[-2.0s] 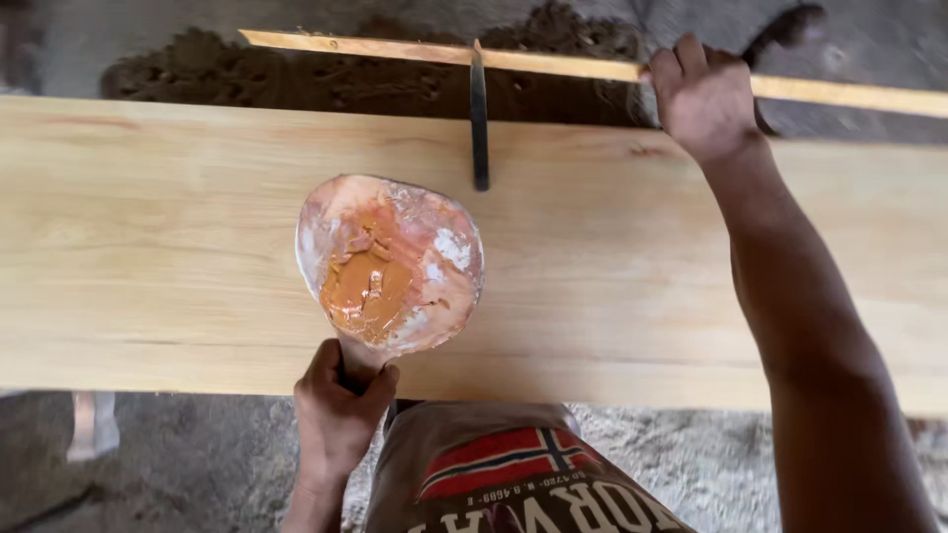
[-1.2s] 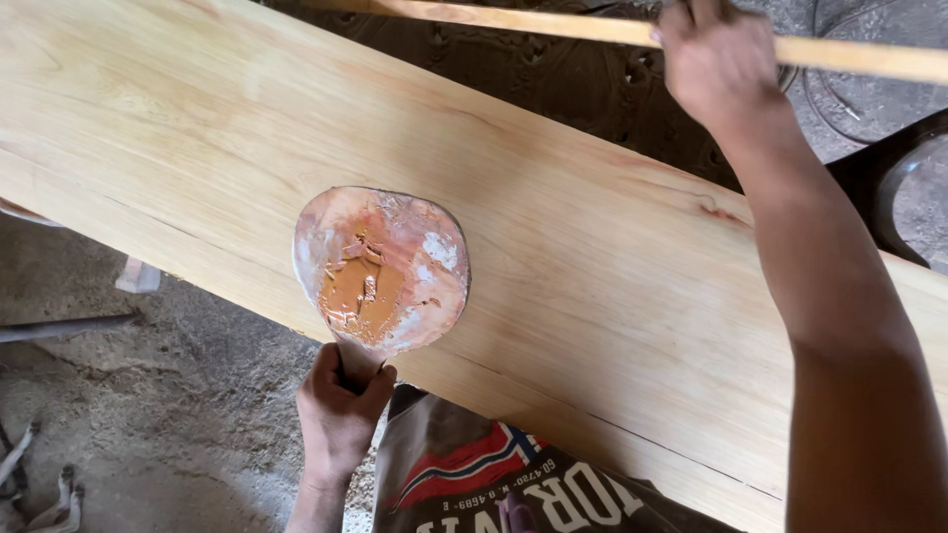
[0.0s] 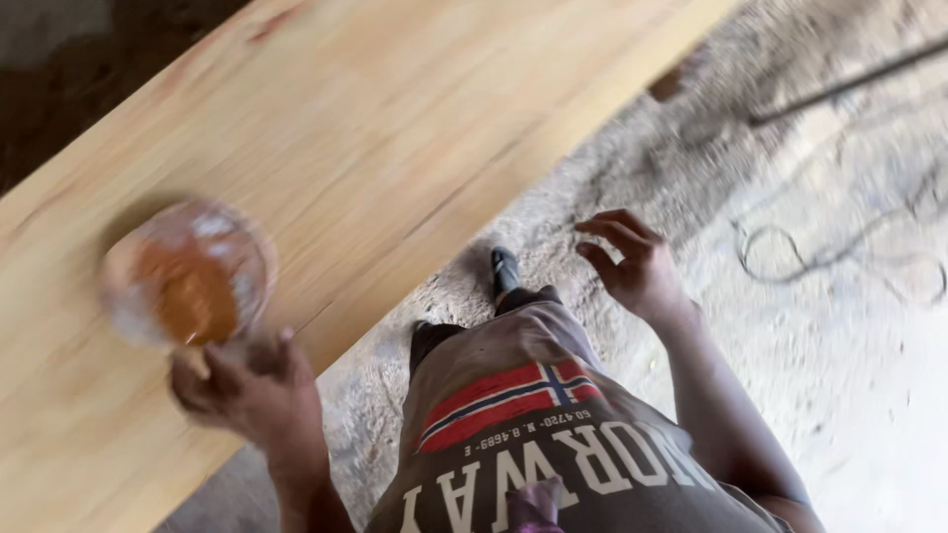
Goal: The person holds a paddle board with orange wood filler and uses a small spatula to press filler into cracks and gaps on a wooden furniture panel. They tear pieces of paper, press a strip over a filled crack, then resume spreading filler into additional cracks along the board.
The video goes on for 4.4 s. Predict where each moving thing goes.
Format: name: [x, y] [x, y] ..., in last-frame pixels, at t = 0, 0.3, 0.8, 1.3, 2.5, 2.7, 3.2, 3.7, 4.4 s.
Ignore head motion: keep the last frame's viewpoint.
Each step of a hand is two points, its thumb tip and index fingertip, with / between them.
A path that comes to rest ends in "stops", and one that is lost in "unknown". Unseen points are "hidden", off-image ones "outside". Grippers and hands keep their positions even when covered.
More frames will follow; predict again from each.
paddle board with orange filler: [190, 281] [162, 290] hidden hidden hidden hidden hidden hidden hidden
small dark metal spatula: [303, 85] [303, 85] [303, 85] [303, 85] [303, 85] [303, 85] [303, 85] [303, 85] [236, 88]
left hand: [285, 331]/[200, 340] [388, 264]/[340, 227] [538, 158]/[494, 126] [562, 113]/[469, 95] outside outside outside outside outside
right hand: [583, 244]/[583, 226] [592, 256]/[603, 248] [676, 194]/[681, 190] outside outside outside outside outside [247, 97]/[241, 90]

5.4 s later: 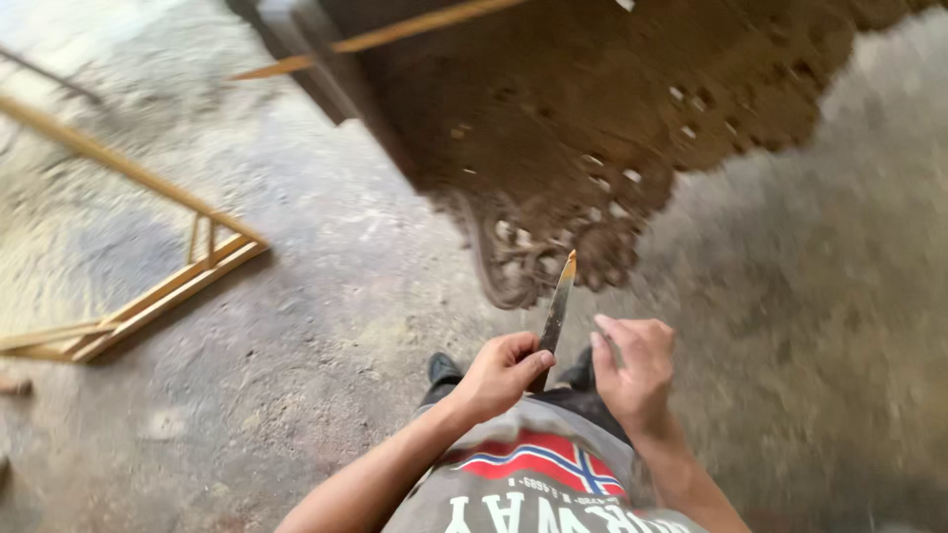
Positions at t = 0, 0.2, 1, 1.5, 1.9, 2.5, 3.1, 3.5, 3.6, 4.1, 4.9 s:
small dark metal spatula: [555, 318] [461, 308] [365, 75] outside outside [349, 48] outside outside outside outside outside
left hand: [548, 361]/[542, 374] [482, 348]/[485, 350] [292, 238]/[291, 239] [187, 99]/[185, 104] outside outside outside outside outside outside outside
right hand: [591, 338]/[595, 322] [505, 318]/[503, 305] [396, 107]/[396, 86] outside [404, 37]/[416, 17] [405, 159]/[410, 160] [269, 12]/outside [256, 45]/[270, 44] [272, 65]/[282, 68] [345, 87]/[351, 90] [323, 76]/[326, 81]

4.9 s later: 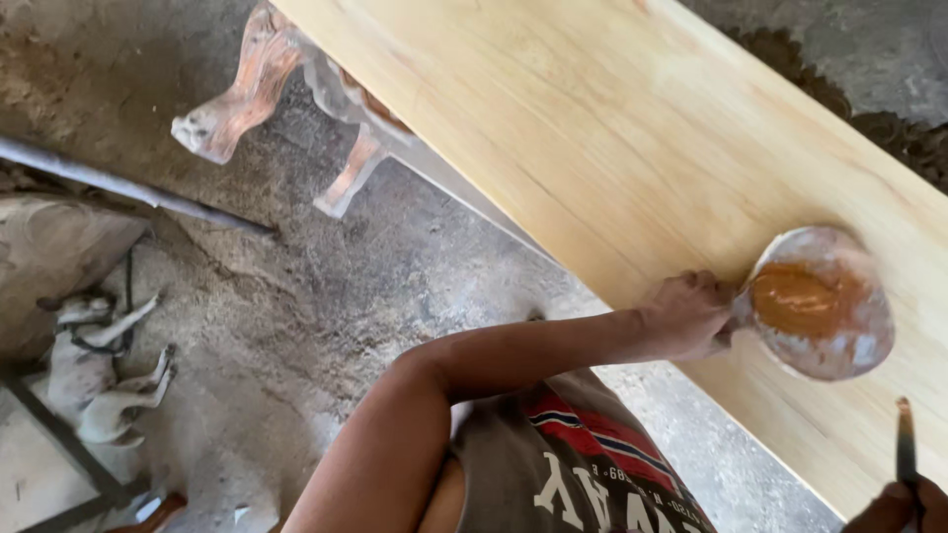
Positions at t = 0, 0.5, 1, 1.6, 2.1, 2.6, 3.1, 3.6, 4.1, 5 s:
paddle board with orange filler: [815, 303] [602, 122] outside outside outside [245, 2] [243, 5] [254, 13] [261, 22] [238, 38]
small dark metal spatula: [905, 456] [841, 361] [508, 190] [481, 165] [491, 168] [501, 165] [494, 160] [483, 160] [473, 161] [473, 134]
left hand: [724, 330]/[719, 305] [529, 198]/[512, 175] [260, 108]/[230, 101] [229, 109]/[197, 115] [249, 127]/[219, 122] [247, 132]/[215, 123] [247, 136]/[216, 129] [255, 140]/[225, 128] [255, 145]/[227, 135] [244, 161]/[215, 151]
right hand: [893, 486]/[896, 480] [804, 389]/[817, 372] [524, 207]/[518, 189] [492, 195]/[470, 158] [504, 188]/[494, 160] [511, 182]/[496, 162] [501, 186]/[490, 158] [487, 187]/[485, 155] [483, 191]/[483, 153] [480, 157]/[470, 129]

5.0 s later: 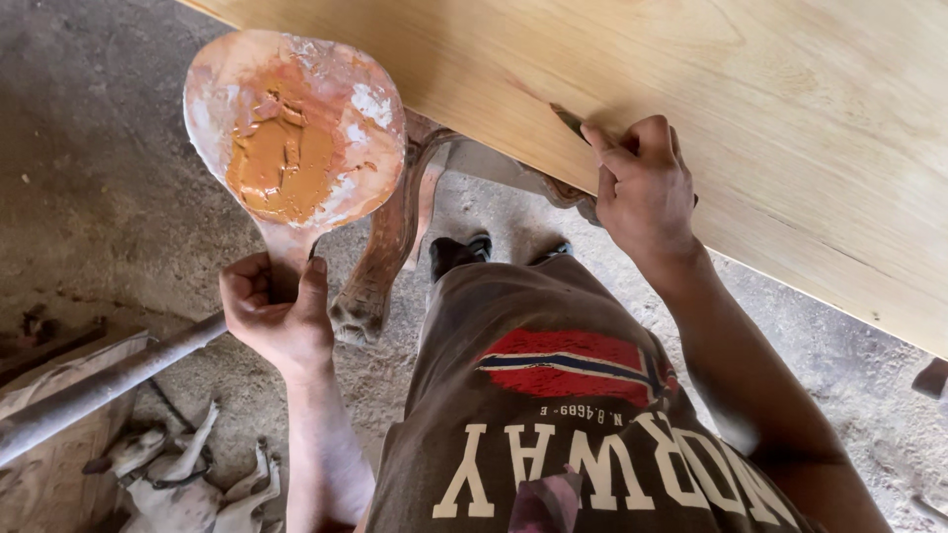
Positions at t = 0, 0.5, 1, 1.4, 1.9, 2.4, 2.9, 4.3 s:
paddle board with orange filler: [293, 136] [298, 136] [300, 155] [305, 147] [316, 140] [329, 154] [425, 154] [692, 87]
small dark metal spatula: [587, 135] [580, 132] [583, 135] [581, 136] [602, 139] [572, 138] [823, 194] [698, 218]
left hand: [315, 263]/[274, 267] [320, 256]/[282, 260] [323, 275]/[284, 280] [323, 264]/[286, 269] [329, 259]/[294, 264] [336, 268]/[306, 270] [400, 259]/[373, 252] [600, 152]/[585, 131]
right hand: [601, 160]/[583, 131] [606, 161]/[585, 126] [603, 167]/[581, 134] [603, 167]/[581, 135] [609, 171]/[594, 137] [590, 169]/[580, 133] [826, 225]/[812, 203] [716, 238]/[693, 213]

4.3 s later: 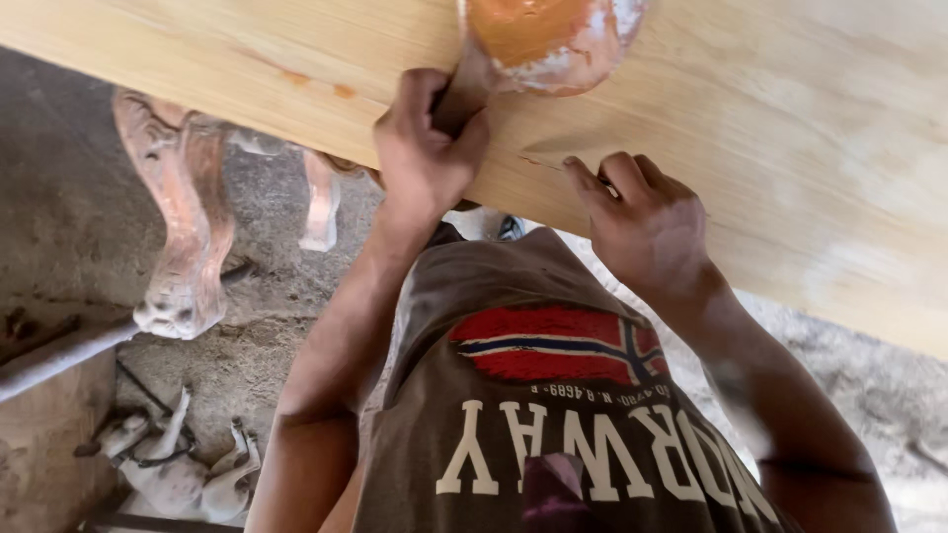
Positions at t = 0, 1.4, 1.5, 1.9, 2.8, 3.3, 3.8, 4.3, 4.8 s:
paddle board with orange filler: [545, 27] [354, 88] [349, 92] [320, 112] [442, 94] [550, 81] [584, 65] [634, 62] [687, 74]
small dark metal spatula: [581, 173] [644, 182] [651, 184] [721, 216] [694, 228] [801, 209] [647, 115] [619, 160] [606, 287]
left hand: [465, 112]/[438, 90] [348, 229]/[312, 212] [345, 231]/[310, 214] [334, 252]/[295, 240] [401, 222]/[368, 196] [472, 186]/[452, 155] [495, 164]/[477, 119] [522, 84]/[516, 47] [583, 71]/[581, 29]
right hand: [603, 194]/[573, 168] [674, 209]/[654, 177] [682, 214]/[662, 180] [746, 203]/[716, 185] [725, 244]/[702, 224] [824, 230]/[799, 215] [658, 146]/[648, 111] [633, 179]/[638, 155] [605, 307]/[612, 296]

